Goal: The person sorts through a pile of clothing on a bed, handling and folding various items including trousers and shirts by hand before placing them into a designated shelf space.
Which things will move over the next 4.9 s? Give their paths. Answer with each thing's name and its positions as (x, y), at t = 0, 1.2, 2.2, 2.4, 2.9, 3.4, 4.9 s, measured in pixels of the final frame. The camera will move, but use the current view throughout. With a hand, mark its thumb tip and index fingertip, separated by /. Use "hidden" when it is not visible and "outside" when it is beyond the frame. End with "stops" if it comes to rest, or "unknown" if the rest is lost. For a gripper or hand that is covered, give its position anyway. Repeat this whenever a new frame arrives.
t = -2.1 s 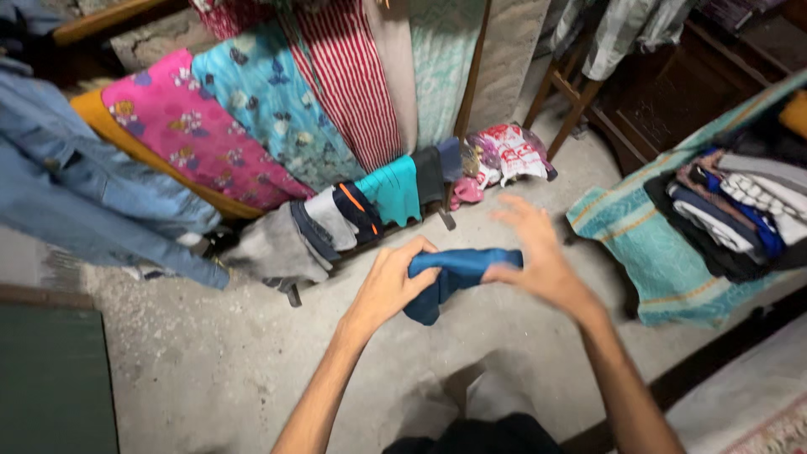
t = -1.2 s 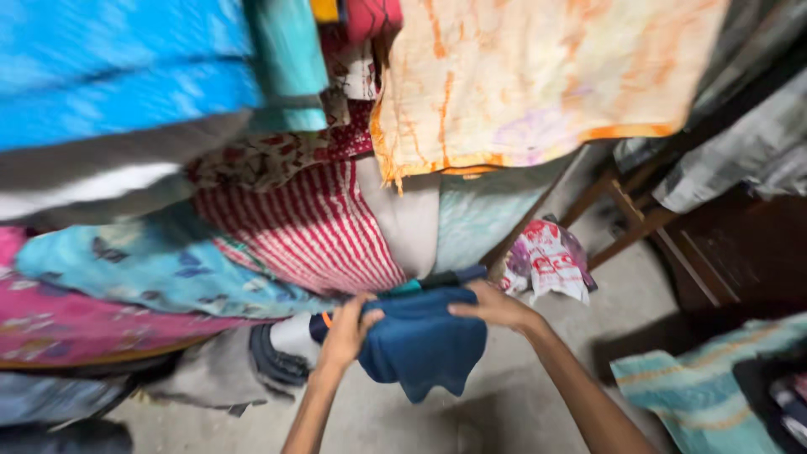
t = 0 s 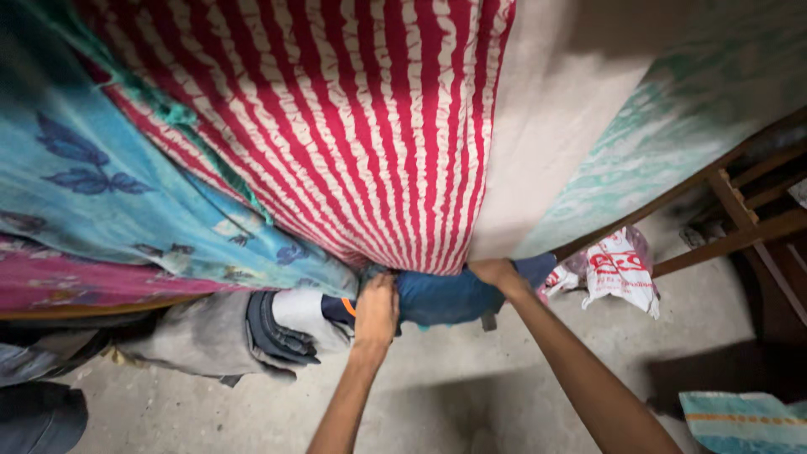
dark blue folded garment: (444, 296) (447, 318) (449, 306) (446, 308) (424, 311) (424, 311) hidden
left hand: (396, 291)/(395, 286) (400, 331)/(407, 326) (384, 287)/(378, 295) (384, 299)/(377, 301) (390, 393)/(380, 371) outside unknown
right hand: (463, 259)/(464, 248) (487, 323)/(487, 299) (503, 267)/(511, 275) (509, 277)/(519, 286) (556, 391)/(549, 392) outside unknown

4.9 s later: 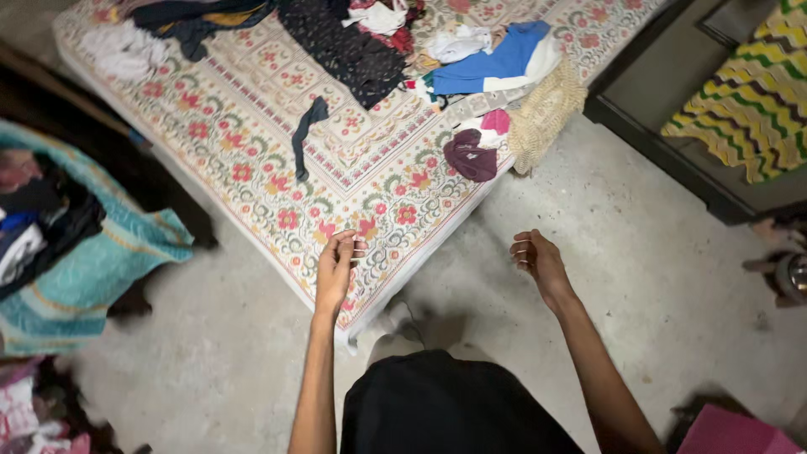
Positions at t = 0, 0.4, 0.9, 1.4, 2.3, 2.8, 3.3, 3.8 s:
white garment: (459, 44) (459, 44) (459, 44) (459, 44) (459, 44) (459, 44) outside outside
left hand: (349, 239)/(356, 232) (383, 190)/(398, 193) (476, 132)/(475, 133) (511, 92)/(496, 84) (493, 63)/(481, 69) (474, 52)/(470, 54) outside outside
right hand: (535, 231)/(515, 242) (557, 225)/(534, 234) (635, 144)/(608, 158) (657, 86)/(633, 100) (603, 22)/(592, 39) (611, 12)/(605, 30) outside outside

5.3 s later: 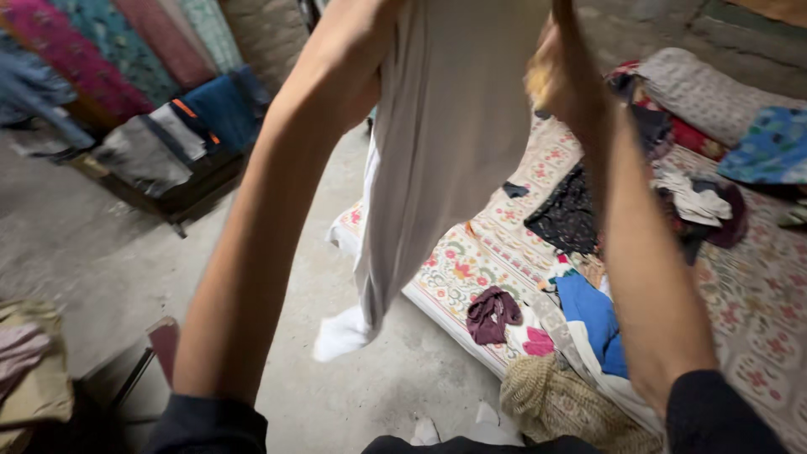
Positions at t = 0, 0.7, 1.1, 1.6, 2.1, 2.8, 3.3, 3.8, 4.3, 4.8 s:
white garment: (441, 139) (403, 256) (435, 273) (444, 271) (425, 266) (409, 281) (426, 293) (436, 280) (435, 270) (422, 270)
left hand: outside (296, 145)/(327, 162) (339, 248)/(381, 252) (410, 240)/(367, 202) (394, 232)/(347, 193) (381, 276)/(322, 257) (379, 276)/(348, 246) (405, 278)/(384, 261) (400, 263)/(383, 233) (403, 276)/(371, 252)
right hand: (405, 43)/(397, 24) (423, 231)/(409, 233) (441, 230)/(425, 236) (453, 217)/(432, 227) (462, 250)/(425, 254) (437, 290)/(435, 254) (438, 271)/(430, 261) (455, 255)/(443, 241) (458, 248)/(451, 230) (448, 263)/(435, 202)

